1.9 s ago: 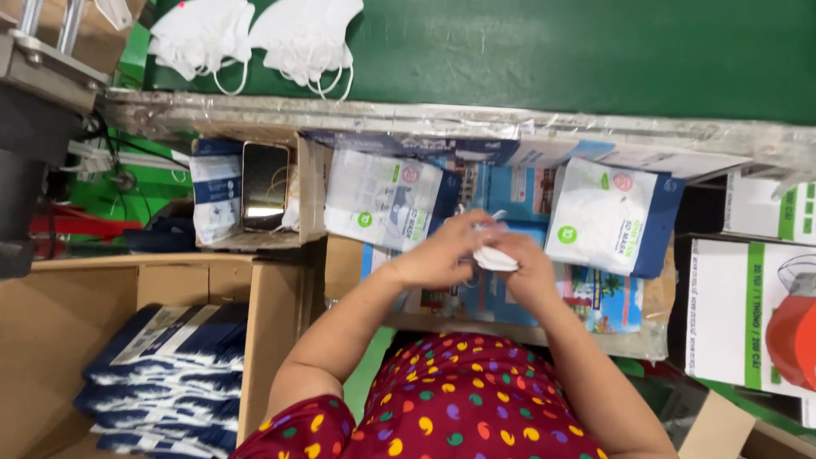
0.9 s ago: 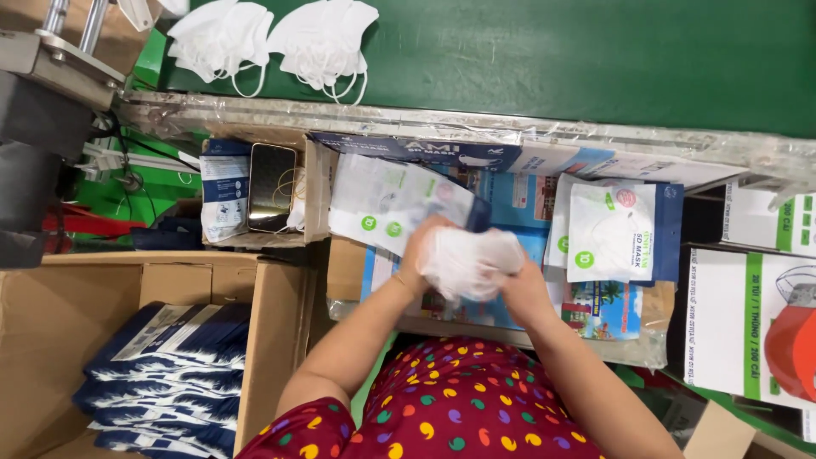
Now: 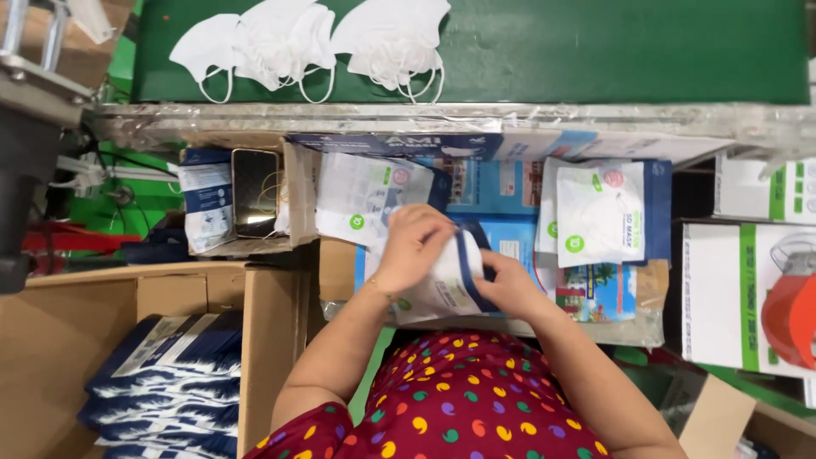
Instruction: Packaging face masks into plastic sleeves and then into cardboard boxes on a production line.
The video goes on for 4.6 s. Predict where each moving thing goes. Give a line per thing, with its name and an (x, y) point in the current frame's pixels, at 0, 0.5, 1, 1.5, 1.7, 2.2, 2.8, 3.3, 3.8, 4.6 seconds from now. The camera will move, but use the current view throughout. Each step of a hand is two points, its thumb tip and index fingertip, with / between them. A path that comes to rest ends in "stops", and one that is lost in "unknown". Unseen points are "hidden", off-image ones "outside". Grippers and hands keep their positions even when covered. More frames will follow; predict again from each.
white and navy plastic mask sleeve: (444, 278) (471, 280) (547, 269) (603, 223) (580, 261) hidden hidden hidden hidden hidden
stack of filled mask packs: (608, 212) (608, 212) (608, 212) (598, 223) (580, 243) (690, 393) (740, 443) (765, 458) outside (725, 455)
left hand: (448, 234)/(450, 235) (470, 250)/(466, 242) (525, 237)/(523, 214) (566, 224)/(540, 181) (534, 276)/(535, 185) (585, 366)/(623, 313) (560, 287)/(576, 255) (564, 289)/(578, 263) (563, 292)/(579, 267) (558, 296)/(573, 274)
right hand: (471, 280)/(462, 263) (493, 274)/(499, 251) (588, 254)/(587, 247) (623, 235)/(681, 198) (587, 287)/(643, 231) (762, 396)/(752, 396) (793, 448)/outside (713, 437)/(779, 447) (727, 415)/(757, 420) (683, 447)/(716, 437)

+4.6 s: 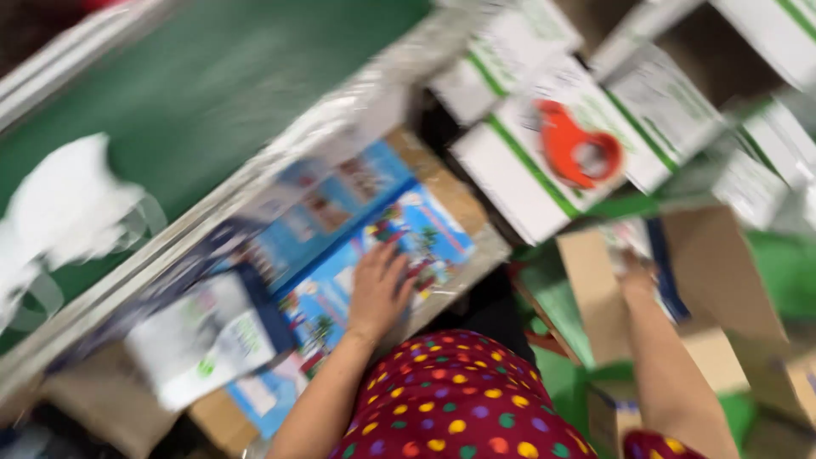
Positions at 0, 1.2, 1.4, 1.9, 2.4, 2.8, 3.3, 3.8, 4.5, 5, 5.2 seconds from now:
bunch of white face masks: (77, 201) (344, 272) (358, 271) (405, 290) (350, 264) (347, 274) (344, 284) hidden hidden hidden hidden
white and navy plastic mask sleeve: (210, 338) (210, 338) (210, 338) (214, 340) (221, 338) (249, 320) (318, 346) (320, 347) (365, 214) (333, 245) (333, 245)
bunch of white face masks: (13, 274) (13, 274) (13, 274) (13, 274) (13, 274) (13, 274) (13, 274) (13, 274) (103, 207) (275, 219) (337, 269)
left hand: (413, 284)/(407, 260) (319, 329)/(267, 282) (330, 314)/(305, 266) (272, 322)/(254, 303) (247, 318)/(241, 321) (291, 333)/(283, 335) (269, 328)/(259, 322) (284, 328)/(278, 325) (154, 256)/(77, 249) (229, 292)/(224, 265) (281, 355)/(243, 307)
right hand: (619, 280)/(630, 254) (346, 299)/(333, 252) (346, 302)/(336, 260) (371, 287)/(359, 281) (362, 288)/(335, 283) (318, 290)/(318, 277) (337, 319)/(324, 308) (336, 326)/(330, 308) (387, 209)/(392, 202) (342, 273)/(322, 223) (331, 296)/(325, 268)

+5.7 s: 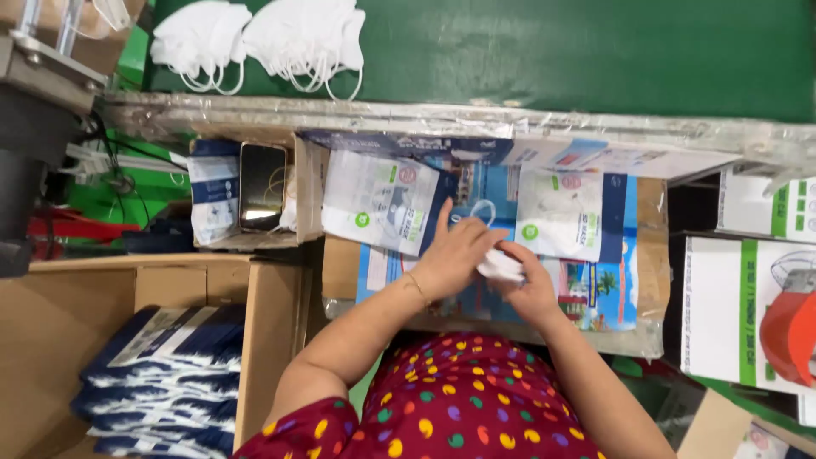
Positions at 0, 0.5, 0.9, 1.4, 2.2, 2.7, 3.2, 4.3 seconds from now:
bunch of white face masks: (500, 260) (630, 337) (489, 261) (509, 251) (520, 257) hidden hidden hidden
white and navy plastic mask sleeve: (386, 203) (379, 199) (379, 202) (424, 215) (467, 238) (481, 288) (477, 286) (563, 211)
bunch of white face masks: (306, 38) (306, 38) (306, 38) (306, 38) (306, 38) (306, 38) (306, 38) (474, 109)
left hand: (480, 266)/(502, 231) (424, 224)/(426, 210) (428, 217)/(428, 206) (461, 234)/(453, 234) (492, 261)/(488, 249) (493, 242)/(489, 224) (492, 255)/(488, 248) (448, 146)/(452, 119)
right hand: (487, 281)/(498, 246) (564, 291)/(549, 285) (503, 286)/(491, 259) (508, 255)/(514, 239) (507, 275)/(503, 265) (502, 279)/(496, 272) (507, 280)/(516, 260) (568, 230)/(602, 181)

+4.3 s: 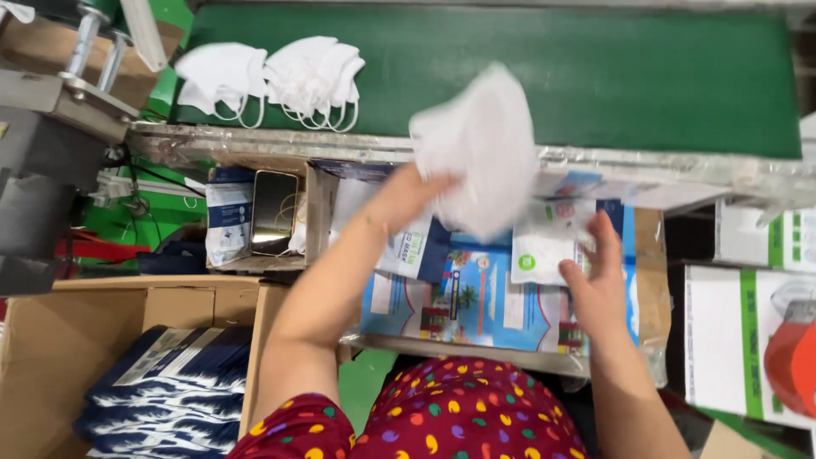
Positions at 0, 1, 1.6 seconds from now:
bunch of white face masks: (478, 150) (540, 354) (450, 305)
white and navy plastic mask sleeve: (402, 242) (387, 225) (386, 227)
left hand: (452, 181)/(457, 157) (439, 260)/(445, 237) (427, 241)/(417, 241)
right hand: (564, 265)/(596, 220) (533, 314)/(524, 301) (478, 311)/(470, 290)

